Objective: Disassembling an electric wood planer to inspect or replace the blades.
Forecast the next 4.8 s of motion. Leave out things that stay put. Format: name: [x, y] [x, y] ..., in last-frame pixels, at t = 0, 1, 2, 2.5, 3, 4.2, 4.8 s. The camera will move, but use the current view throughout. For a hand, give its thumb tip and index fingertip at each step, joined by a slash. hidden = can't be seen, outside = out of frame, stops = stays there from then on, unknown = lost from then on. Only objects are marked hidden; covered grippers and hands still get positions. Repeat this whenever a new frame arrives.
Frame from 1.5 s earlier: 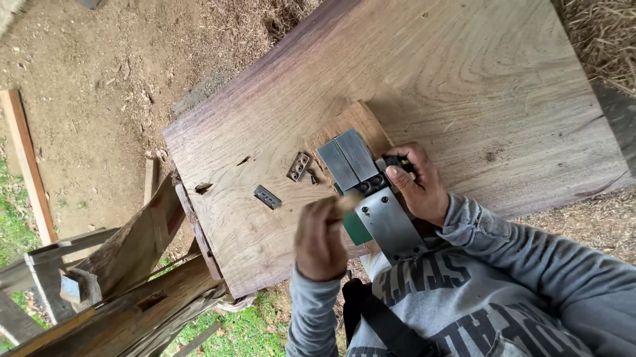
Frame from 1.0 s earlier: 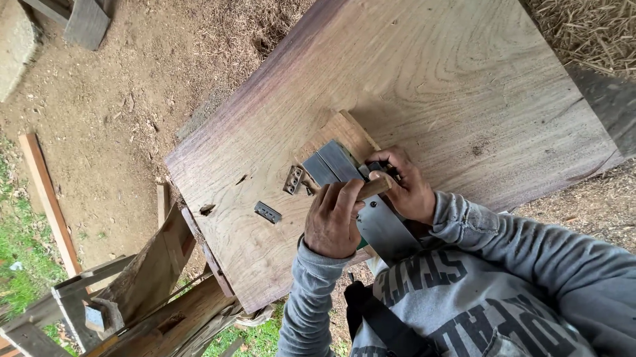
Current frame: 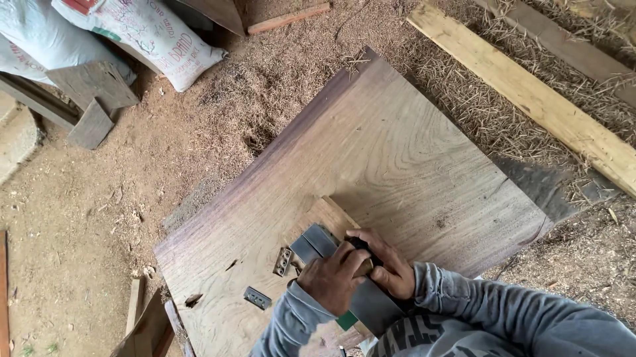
small wooden stick: [362, 266] [347, 276] [329, 275] [339, 269] [340, 270] [332, 287] [335, 285]
left hand: [364, 284]/[363, 257] [360, 272]/[350, 259] [318, 276]/[336, 267] [338, 271]/[338, 259] [334, 272]/[350, 271] [317, 283]/[325, 268] [330, 284]/[306, 268]
right hand: [376, 275]/[352, 235] [354, 250]/[349, 243] [361, 253]/[354, 244] [362, 265]/[351, 246] [346, 277]/[320, 233] [337, 269]/[334, 262] [342, 285]/[336, 275]

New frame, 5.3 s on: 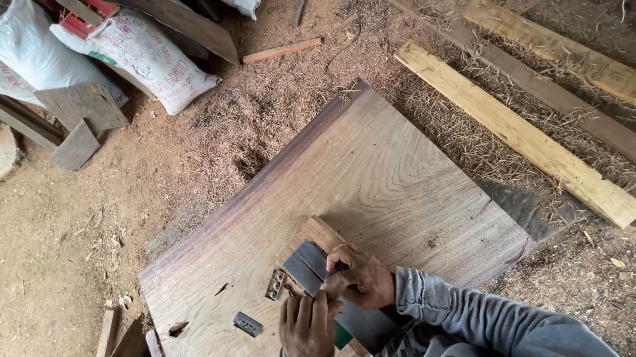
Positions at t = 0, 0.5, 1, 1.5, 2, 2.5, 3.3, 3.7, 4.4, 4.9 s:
small wooden stick: [333, 288] [337, 296] [325, 292] [332, 285] [318, 284] [320, 295] [337, 299] [333, 296] [326, 287] [317, 300]
left hand: [338, 301]/[321, 290] [325, 304]/[314, 292] [339, 307]/[317, 314] [327, 315]/[335, 284] [326, 298]/[331, 273] [323, 304]/[310, 295] [327, 303]/[324, 296] [328, 304]/[321, 286] [330, 289]/[314, 289] [328, 306]/[300, 287]
right hand: [336, 293]/[328, 286] [332, 299]/[331, 289] [336, 294]/[335, 285] [332, 287]/[325, 280] [342, 283]/[336, 282] [350, 265]/[339, 256] [352, 265]/[341, 251] [348, 316]/[337, 247] [337, 281]/[338, 247] [333, 306]/[330, 293]

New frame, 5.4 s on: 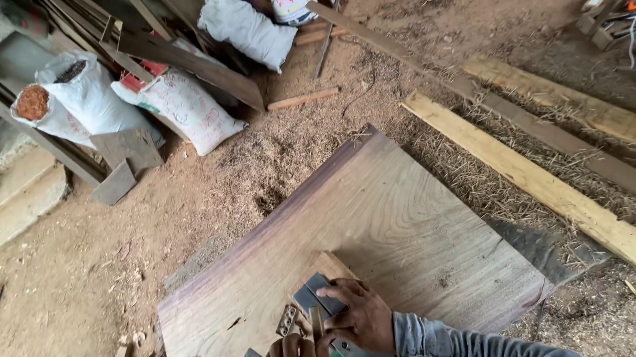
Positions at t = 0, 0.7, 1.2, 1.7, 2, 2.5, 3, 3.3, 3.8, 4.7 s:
small wooden stick: [317, 323] [317, 332] [317, 339] [329, 338] [317, 325] [316, 339] [319, 332] [327, 327] outside hidden
left hand: [324, 332]/[310, 321] [318, 327]/[302, 323] [317, 344]/[301, 341] [320, 353]/[314, 325] [324, 349]/[306, 312] [312, 338]/[309, 333] [309, 342]/[315, 319] [331, 334]/[315, 328] outside [329, 326]/[326, 322]
right hand: [331, 337]/[332, 328] [331, 336]/[330, 327] [329, 341]/[327, 330] [328, 343]/[326, 326] [331, 338]/[333, 330] [330, 339]/[327, 329] [330, 337]/[334, 327] [340, 327]/[335, 315] [350, 314]/[350, 304] [344, 316]/[348, 305]

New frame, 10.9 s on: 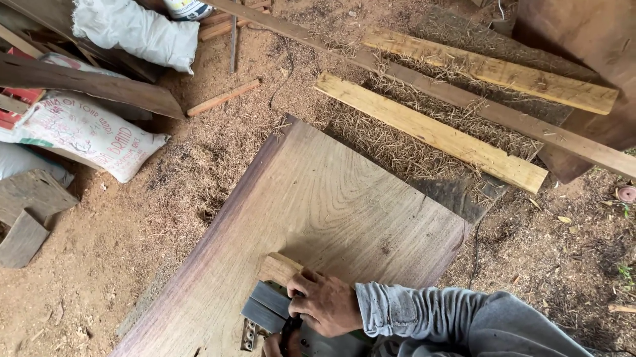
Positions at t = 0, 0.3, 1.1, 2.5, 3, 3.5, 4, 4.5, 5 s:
right hand: [300, 324]/[300, 314] [299, 325]/[299, 315] [303, 329]/[301, 310] [302, 322]/[300, 306] [303, 319]/[299, 310] [304, 317]/[297, 307] [302, 316]/[298, 307] [301, 312]/[294, 310] [299, 317]/[293, 302]

